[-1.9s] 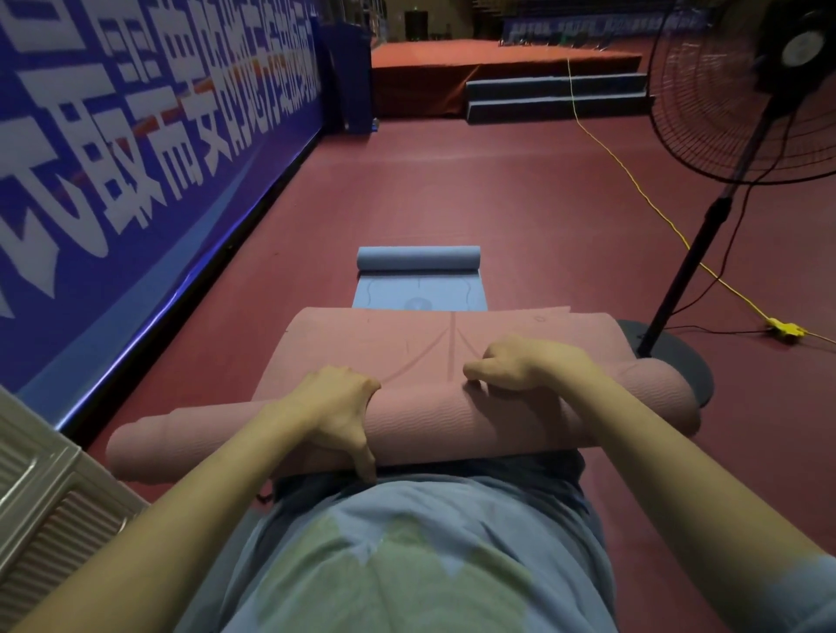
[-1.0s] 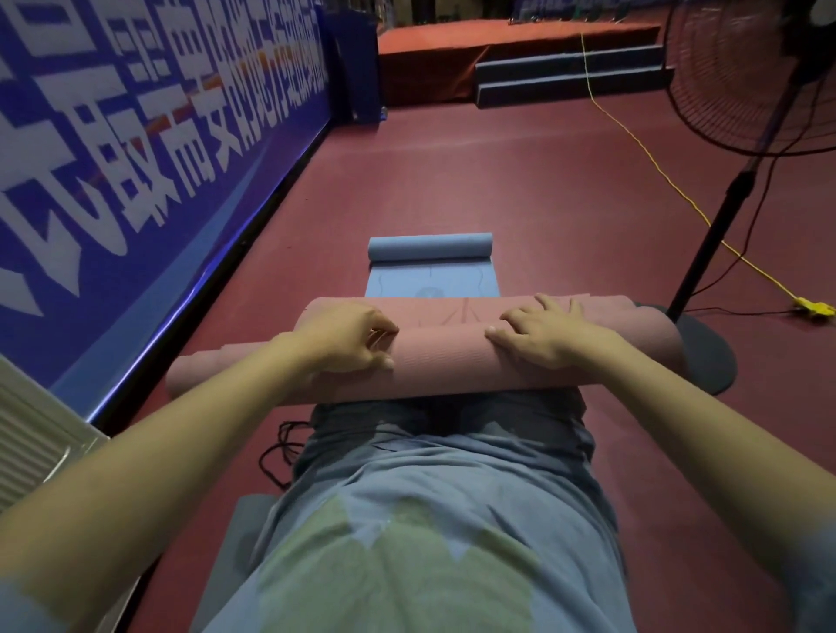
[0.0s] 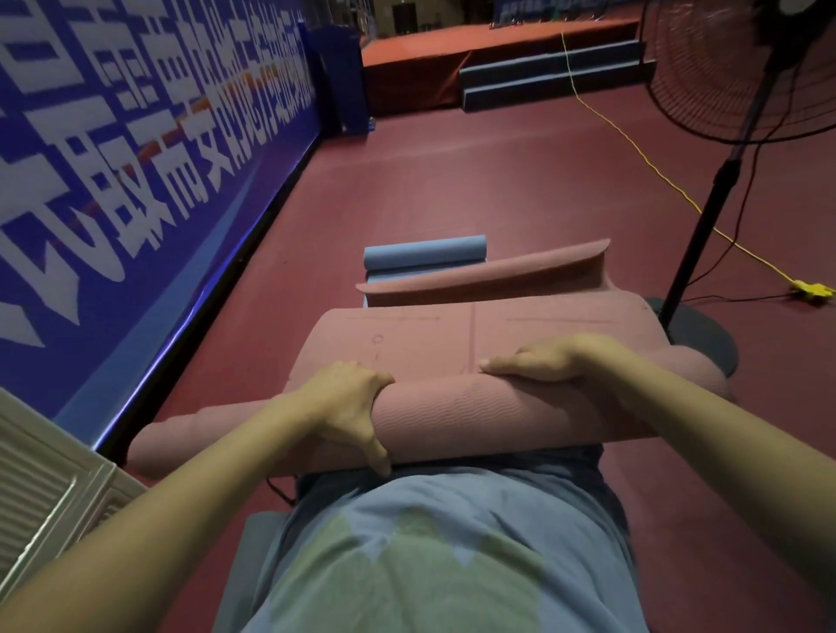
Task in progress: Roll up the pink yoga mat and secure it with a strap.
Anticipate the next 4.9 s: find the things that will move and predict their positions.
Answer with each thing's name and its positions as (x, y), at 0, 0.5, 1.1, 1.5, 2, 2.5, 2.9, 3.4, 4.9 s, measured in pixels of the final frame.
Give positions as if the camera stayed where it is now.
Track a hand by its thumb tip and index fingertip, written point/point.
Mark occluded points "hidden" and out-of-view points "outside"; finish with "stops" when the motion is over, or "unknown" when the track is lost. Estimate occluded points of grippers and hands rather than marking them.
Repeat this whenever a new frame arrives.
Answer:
pink yoga mat: (438, 398) (440, 394) (443, 359) (436, 349) (445, 396) (447, 391) (444, 382) (442, 366) (434, 375)
left hand: (387, 465)/(385, 399) (392, 471)/(396, 397) (401, 374)/(387, 349) (394, 429)/(380, 339) (388, 463)/(386, 401) (389, 461)/(398, 399) (386, 424)/(396, 357) (401, 449)/(378, 360) (400, 422)/(407, 342)
right hand: (479, 361)/(509, 375) (487, 367)/(518, 366) (492, 316)/(514, 328) (463, 314)/(506, 324) (480, 355)/(489, 370) (506, 329)/(535, 334) (505, 330)/(531, 331) (503, 326)/(516, 327) (481, 317)/(485, 276)

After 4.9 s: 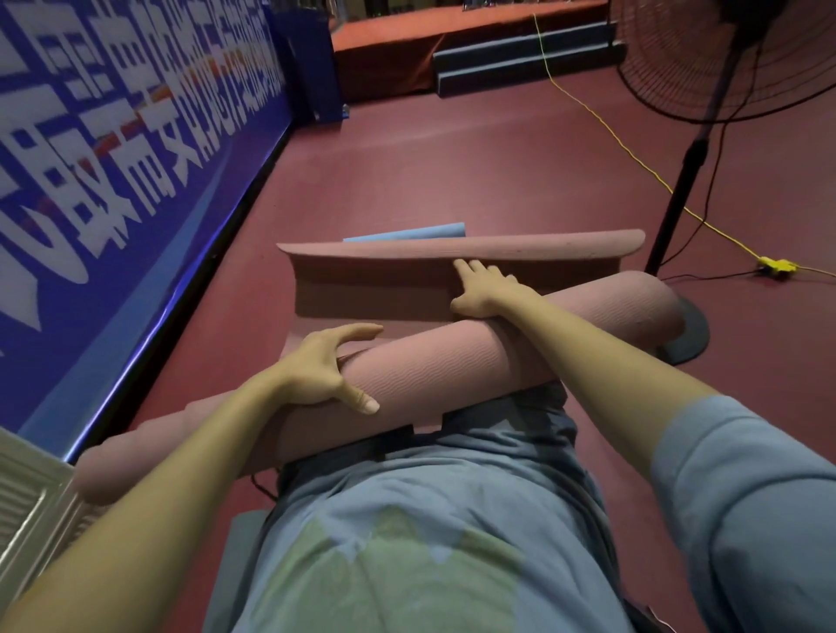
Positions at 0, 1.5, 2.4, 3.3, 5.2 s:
pink yoga mat: (411, 365) (412, 405) (402, 357) (411, 397) (324, 221)
left hand: (377, 414)/(382, 333) (370, 482)/(365, 404) (375, 389)/(361, 319) (360, 450)/(370, 387) unknown
right hand: (458, 304)/(461, 263) (434, 349)/(451, 346) (448, 297)/(459, 303) (503, 309)/(525, 319) (375, 284)/(380, 224)

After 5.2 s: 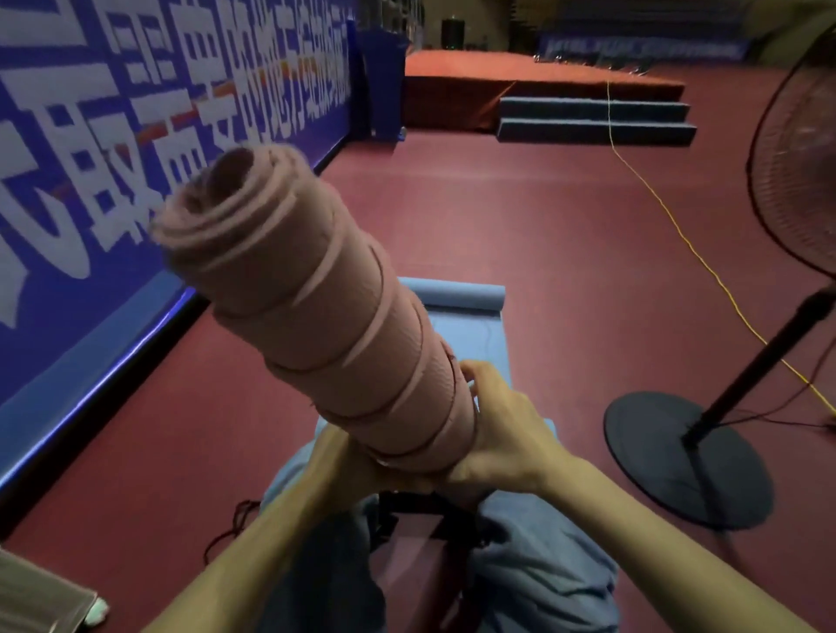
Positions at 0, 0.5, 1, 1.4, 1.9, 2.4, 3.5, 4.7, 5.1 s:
pink yoga mat: (372, 359) (413, 393) (454, 427) (440, 431) (439, 448) (424, 462) (435, 504) (437, 511) (428, 502)

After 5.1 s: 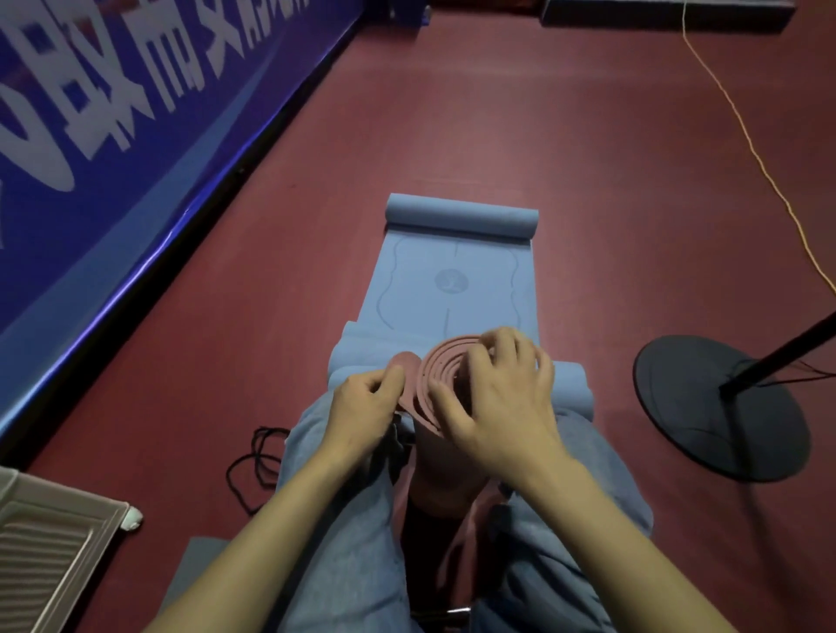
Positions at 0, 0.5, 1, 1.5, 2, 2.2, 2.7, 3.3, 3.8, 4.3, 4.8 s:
pink yoga mat: (444, 444) (440, 433) (456, 440) (441, 480) (512, 533) stops
black elastic strap: (264, 459) (264, 459) (264, 459) (264, 459) (264, 459) (264, 459) (264, 459) (286, 428) (380, 328) (462, 516) (446, 506)
left hand: (396, 370)/(379, 401) (427, 358)/(420, 409) (406, 374)/(394, 407) (370, 349)/(377, 391) (281, 442)/(288, 450) (283, 479)/(280, 490) (309, 471)/(296, 463) (279, 392)/(272, 416) (369, 330)/(371, 347) (416, 544)/(418, 396) (390, 509)/(402, 399)
right hand: (436, 381)/(468, 379) (435, 408)/(466, 416) (445, 396)/(487, 411) (430, 454)/(462, 476) (438, 362)/(433, 369) (424, 399)/(433, 410) (365, 367)/(374, 376) (385, 368)/(387, 373) (388, 273)/(418, 333) (544, 531)/(564, 462) (502, 502)/(479, 395)

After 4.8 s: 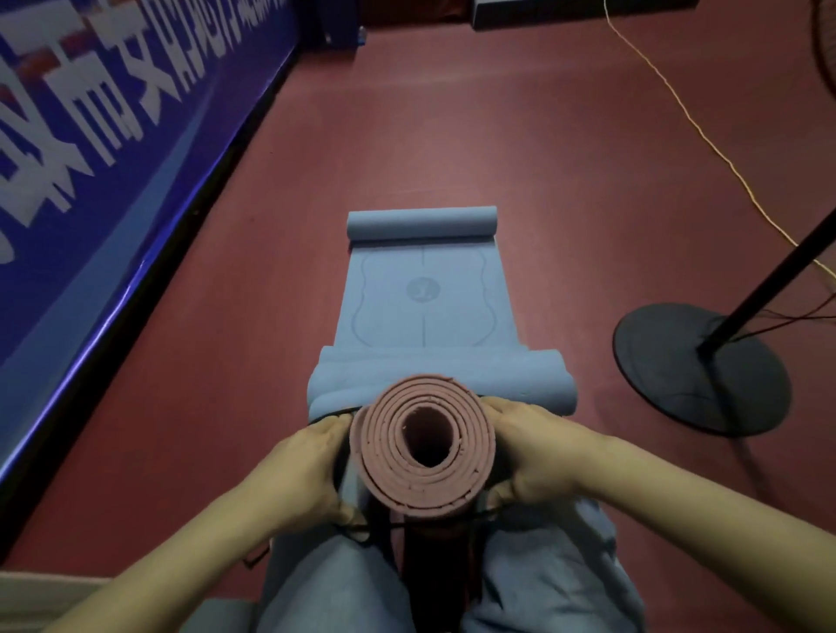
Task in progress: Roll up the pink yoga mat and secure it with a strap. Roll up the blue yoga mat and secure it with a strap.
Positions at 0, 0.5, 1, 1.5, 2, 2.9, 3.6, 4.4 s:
pink yoga mat: (426, 457) (426, 457) (446, 412) (388, 320) (100, 333) outside outside outside
black elastic strap: (431, 522) (441, 465) (449, 484) (420, 378) (241, 383) outside hidden hidden
blue yoga mat with straight line markings: (441, 367) (441, 367) (441, 367) (441, 367) (441, 367) (441, 367) (441, 367) (432, 323)
left hand: (368, 538)/(372, 418) (406, 460)/(413, 431) (421, 499)/(420, 416) (427, 368)/(361, 316) (233, 370)/(122, 350) outside (386, 431)/(371, 430) (392, 428)/(394, 401)
right hand: (484, 507)/(446, 401) (475, 455)/(462, 425) (504, 490)/(485, 453) (458, 416)/(457, 384) (433, 447)/(443, 426) (427, 492)/(431, 474) (461, 404)/(474, 406) (464, 405)/(460, 397)

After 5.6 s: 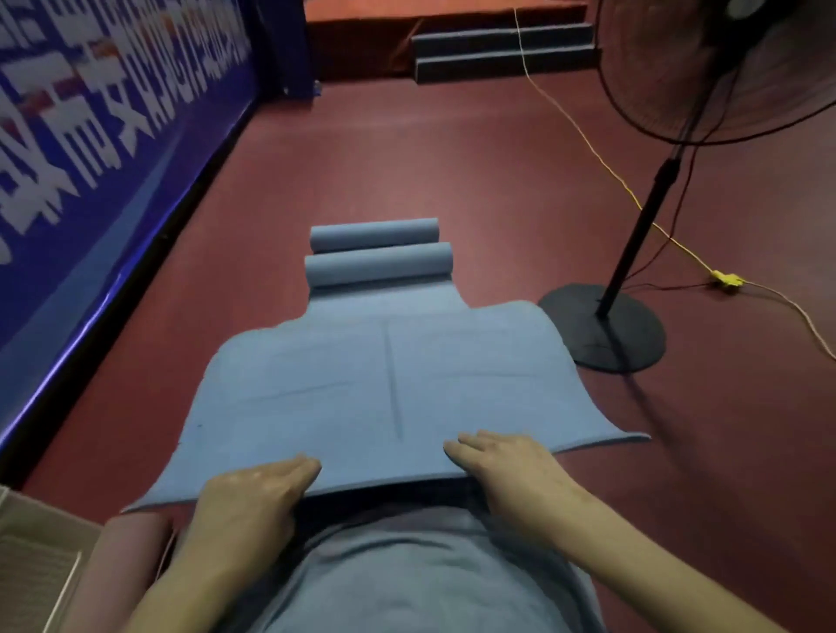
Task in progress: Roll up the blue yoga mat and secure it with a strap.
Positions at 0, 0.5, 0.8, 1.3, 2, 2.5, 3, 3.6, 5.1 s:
blue yoga mat with straight line markings: (392, 378) (384, 431) (382, 428) (382, 421) (382, 417) (382, 421) (381, 422) (382, 420) (385, 407)
left hand: (273, 508)/(306, 477) outside/(303, 586) (301, 603)/(295, 578) (302, 530)/(285, 537) (324, 579)/(297, 557) (323, 576)/(294, 563) (313, 560)/(294, 588) (314, 531)/(276, 557) (321, 468)/(307, 502)
right hand: (492, 476)/(460, 461) (502, 590)/(490, 554) (490, 552)/(486, 530) (480, 547)/(476, 530) (481, 529)/(486, 518) (483, 534)/(484, 523) (484, 521)/(483, 523) (467, 504)/(476, 509) (466, 458)/(482, 461)

